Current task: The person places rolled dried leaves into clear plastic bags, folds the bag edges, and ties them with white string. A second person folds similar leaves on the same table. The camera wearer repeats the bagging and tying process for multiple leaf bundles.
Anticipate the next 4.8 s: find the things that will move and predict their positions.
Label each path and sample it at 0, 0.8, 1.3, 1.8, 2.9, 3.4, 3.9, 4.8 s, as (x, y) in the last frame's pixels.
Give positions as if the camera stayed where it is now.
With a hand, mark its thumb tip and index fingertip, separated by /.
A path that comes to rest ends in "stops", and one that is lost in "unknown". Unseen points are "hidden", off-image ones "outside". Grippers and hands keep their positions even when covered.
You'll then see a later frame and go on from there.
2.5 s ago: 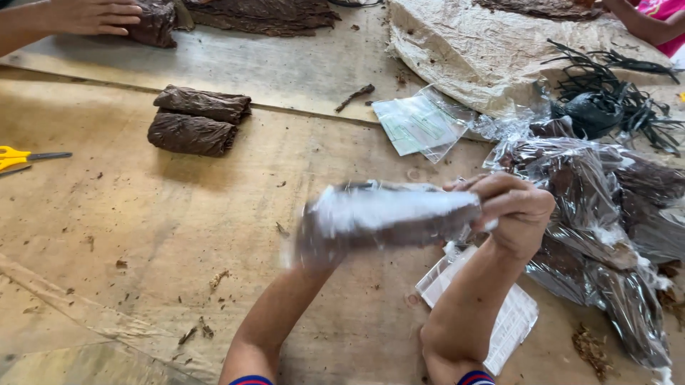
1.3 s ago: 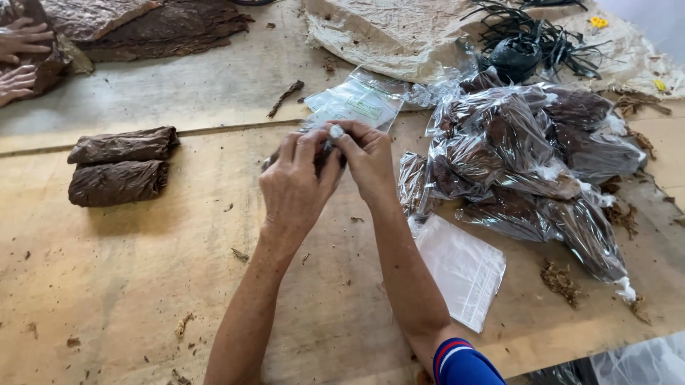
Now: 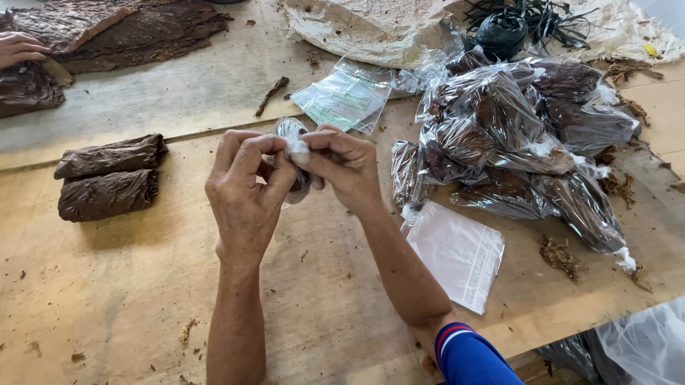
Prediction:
leaf bundle in knotted clear bag: (293, 169) (309, 196) (317, 209) (318, 210) (259, 224) (265, 219) (284, 171) (285, 187)
left hand: (279, 148)/(282, 146) (291, 143)/(296, 133) (303, 146)/(299, 141) (276, 151)/(274, 151) (222, 154)/(211, 168) (197, 163)/(189, 170) (274, 164)/(203, 107) (278, 181)/(217, 124)
right hand: (298, 157)/(301, 147) (314, 135)/(306, 138) (310, 137)/(303, 140) (285, 154)/(284, 138) (253, 195)/(248, 165) (290, 239)/(274, 185) (299, 187)/(301, 160) (306, 202)/(306, 172)

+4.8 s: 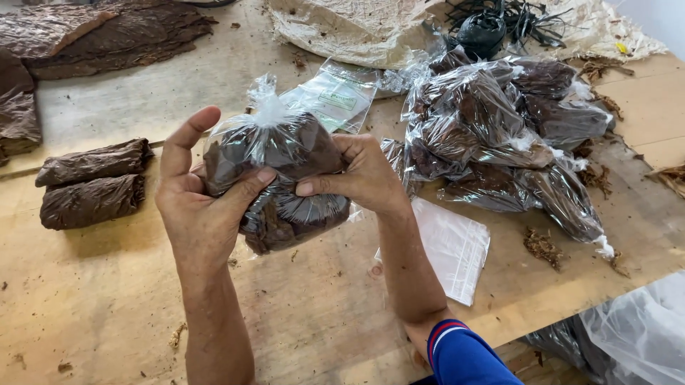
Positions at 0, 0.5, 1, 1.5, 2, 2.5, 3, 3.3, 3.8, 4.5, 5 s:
leaf bundle in knotted clear bag: (278, 180) (321, 129) (532, 87) (530, 96) (528, 105) stops
thick roll of dried brown leaves: (92, 202) (92, 202) (92, 202) (92, 202) (94, 204) (153, 209) (185, 227) stops
empty clear plastic bag: hidden hidden hidden hidden hidden hidden (430, 245) (433, 231) (388, 226) (382, 229) (382, 224)
left hand: (272, 169)/(212, 115) (242, 176)/(176, 120) (274, 196)/(258, 168) (251, 161)/(249, 152) (138, 218)/(95, 196) (170, 218)/(162, 208) (371, 245)/(376, 237) (417, 254)/(416, 206) (366, 221)/(362, 215) (385, 224)/(385, 217) (383, 237)/(361, 234)
right hand: (299, 190)/(299, 162) (334, 134)/(337, 121) (523, 98)/(564, 70) (409, 255)/(386, 231) (464, 274)/(456, 239) (468, 262)/(456, 249) (459, 256)/(460, 252) (424, 223)/(437, 220) (406, 210)/(420, 209) (400, 214)/(412, 208) (396, 235)/(396, 231)

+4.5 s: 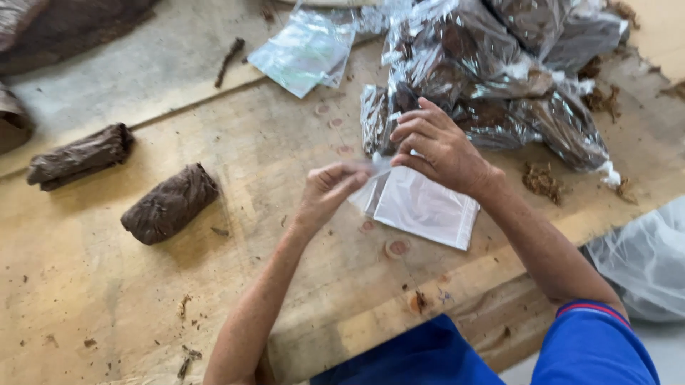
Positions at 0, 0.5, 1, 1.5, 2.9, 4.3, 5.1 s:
empty clear plastic bag: (370, 180) (372, 175) (351, 163) (350, 164) (318, 161) (232, 173) (202, 213)
empty clear plastic bag: hidden hidden hidden hidden hidden (437, 130) (479, 110)
flat stack of plastic bags: (426, 205) (426, 205) (432, 207) (434, 198) (443, 199) (444, 192) (444, 192)
left hand: (372, 174)/(372, 167) (376, 188)/(353, 188) (330, 156)/(322, 164) (310, 149)/(310, 169) (250, 129)/(256, 142) (128, 117)/(120, 147) (165, 131)/(143, 164)
right hand: (387, 161)/(400, 153) (386, 184)/(386, 180) (386, 200)/(391, 185) (371, 216)/(375, 196) (387, 232)/(388, 198) (472, 130)/(483, 132) (422, 172)/(436, 126)

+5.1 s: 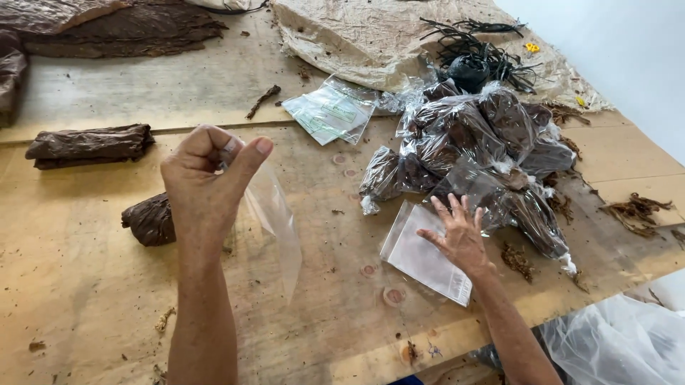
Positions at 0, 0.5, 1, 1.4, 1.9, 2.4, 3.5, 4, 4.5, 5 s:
empty clear plastic bag: (270, 214) (301, 232) (309, 213) (276, 204) (242, 177) (251, 170) (266, 165) (270, 165) (268, 164) (266, 158)
left hand: (264, 141)/(239, 162) (343, 230)/(315, 230) (283, 197)/(253, 148) (238, 142)/(232, 140) (149, 125)/(145, 141) (141, 120)/(138, 138) (168, 121)/(166, 139) (176, 121)/(170, 139) (150, 123)/(147, 138) (137, 126)/(149, 151)
right hand: (419, 232)/(433, 197) (321, 214)/(287, 149) (302, 177)/(301, 172) (303, 198)/(301, 189) (328, 152)/(328, 146) (343, 138)/(341, 137) (358, 127)/(354, 138) (361, 127)/(357, 134) (370, 126)/(362, 133) (372, 124)/(368, 140)

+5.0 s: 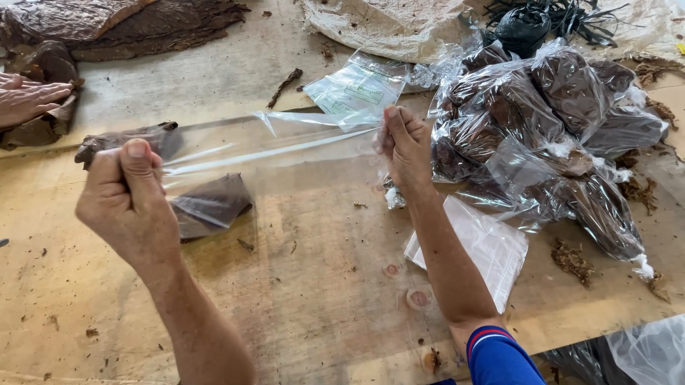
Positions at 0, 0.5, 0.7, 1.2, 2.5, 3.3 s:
empty clear plastic bag: (270, 160) (267, 159) (267, 158) (258, 169) (301, 202) (316, 184)
left hand: (132, 142)/(150, 163) (123, 138)/(151, 163) (125, 137)/(153, 162) (118, 139)/(130, 150) (293, 157)/(291, 151) (310, 164)/(293, 164)
right hand: (389, 111)/(385, 129) (375, 120)/(372, 123) (371, 121)/(378, 126) (359, 135)/(369, 133) (328, 186)/(337, 180) (323, 177)/(342, 170)

